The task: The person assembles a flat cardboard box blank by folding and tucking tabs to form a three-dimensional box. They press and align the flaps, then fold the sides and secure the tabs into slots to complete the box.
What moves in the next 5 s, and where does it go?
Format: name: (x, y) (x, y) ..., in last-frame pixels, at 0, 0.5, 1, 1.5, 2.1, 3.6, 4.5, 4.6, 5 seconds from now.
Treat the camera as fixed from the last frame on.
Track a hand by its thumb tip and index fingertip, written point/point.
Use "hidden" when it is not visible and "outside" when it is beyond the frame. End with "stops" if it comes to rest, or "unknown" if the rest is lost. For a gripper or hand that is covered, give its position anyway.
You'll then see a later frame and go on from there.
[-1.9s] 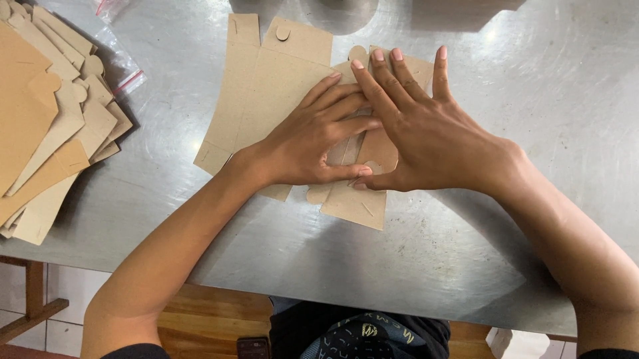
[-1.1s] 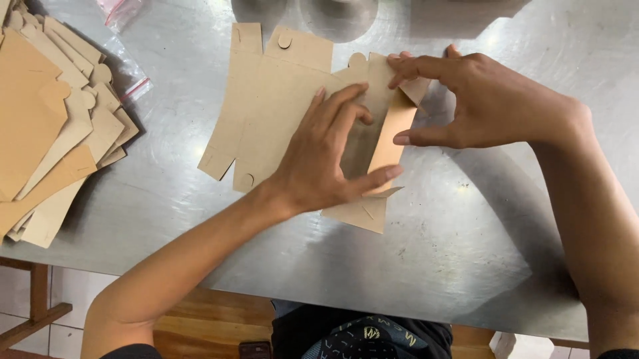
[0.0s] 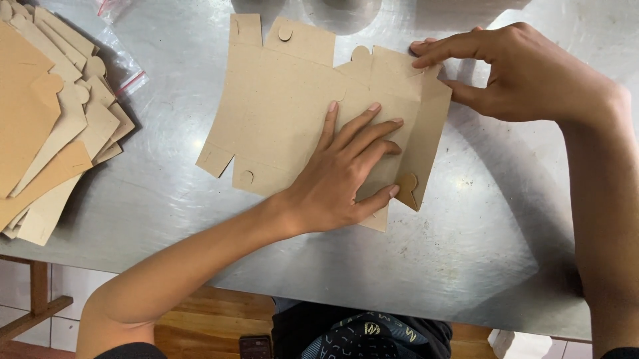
flat brown cardboard box blank: (318, 115) (316, 116) (316, 115) (315, 118) (320, 120) (335, 124) (339, 123) stops
left hand: (399, 189)/(397, 158) (404, 201)/(396, 158) (401, 187)/(395, 151) (422, 200)/(395, 145) (367, 235)/(400, 179) (398, 172)/(404, 168) (400, 178)/(406, 174) (400, 181)/(407, 175) (403, 183)/(409, 179)
right hand: (446, 86)/(414, 64) (436, 118)/(415, 66) (449, 111)/(414, 72) (433, 103)/(415, 67) (463, 103)/(458, 88) (445, 178)/(446, 180) (430, 182)/(437, 166) (429, 185)/(431, 175) (423, 188)/(431, 185)

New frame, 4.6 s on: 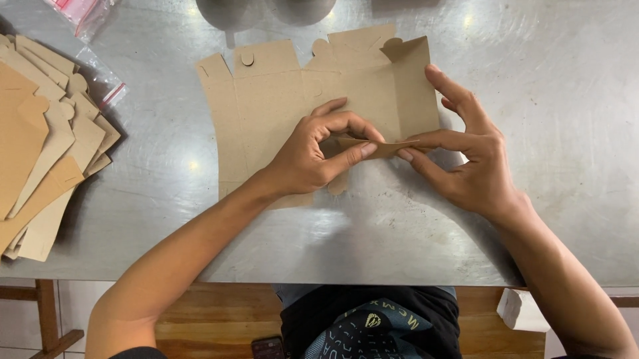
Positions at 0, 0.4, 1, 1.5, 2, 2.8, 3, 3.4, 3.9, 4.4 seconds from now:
flat brown cardboard box blank: (310, 104) (312, 104) (312, 105) (314, 105) (312, 101) (316, 107) (319, 108) (330, 125) (297, 137) (308, 126)
left hand: (374, 150)/(379, 144) (377, 152)/(382, 148) (381, 157)/(374, 146) (382, 161)/(377, 147) (376, 146)/(384, 129) (380, 162)/(389, 150) (387, 173)/(392, 165) (393, 215)/(401, 199) (389, 191)/(359, 62) (385, 177)/(375, 117)
right hand: (404, 152)/(403, 142) (398, 156)/(405, 152) (418, 153)/(413, 123) (434, 132)/(432, 90) (411, 150)/(419, 110) (414, 151)/(430, 112) (445, 122)/(466, 69) (448, 121)/(460, 74) (445, 176)/(428, 183) (436, 154)/(454, 154)

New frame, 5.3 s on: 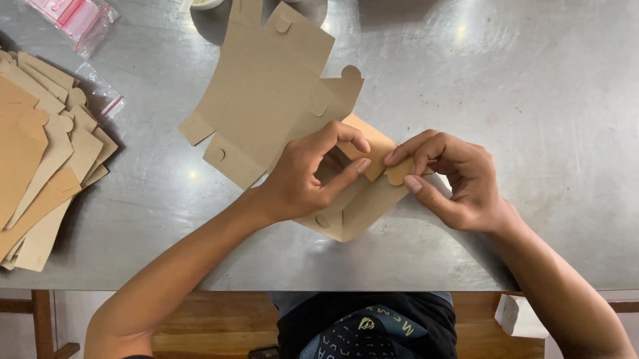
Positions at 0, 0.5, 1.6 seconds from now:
flat brown cardboard box blank: (312, 122) (322, 89) (400, 101)
left hand: (363, 162)/(363, 149) (357, 152)/(360, 133) (380, 182)/(375, 150)
right hand: (405, 177)/(412, 174) (413, 171)/(401, 154) (415, 176)/(429, 177)

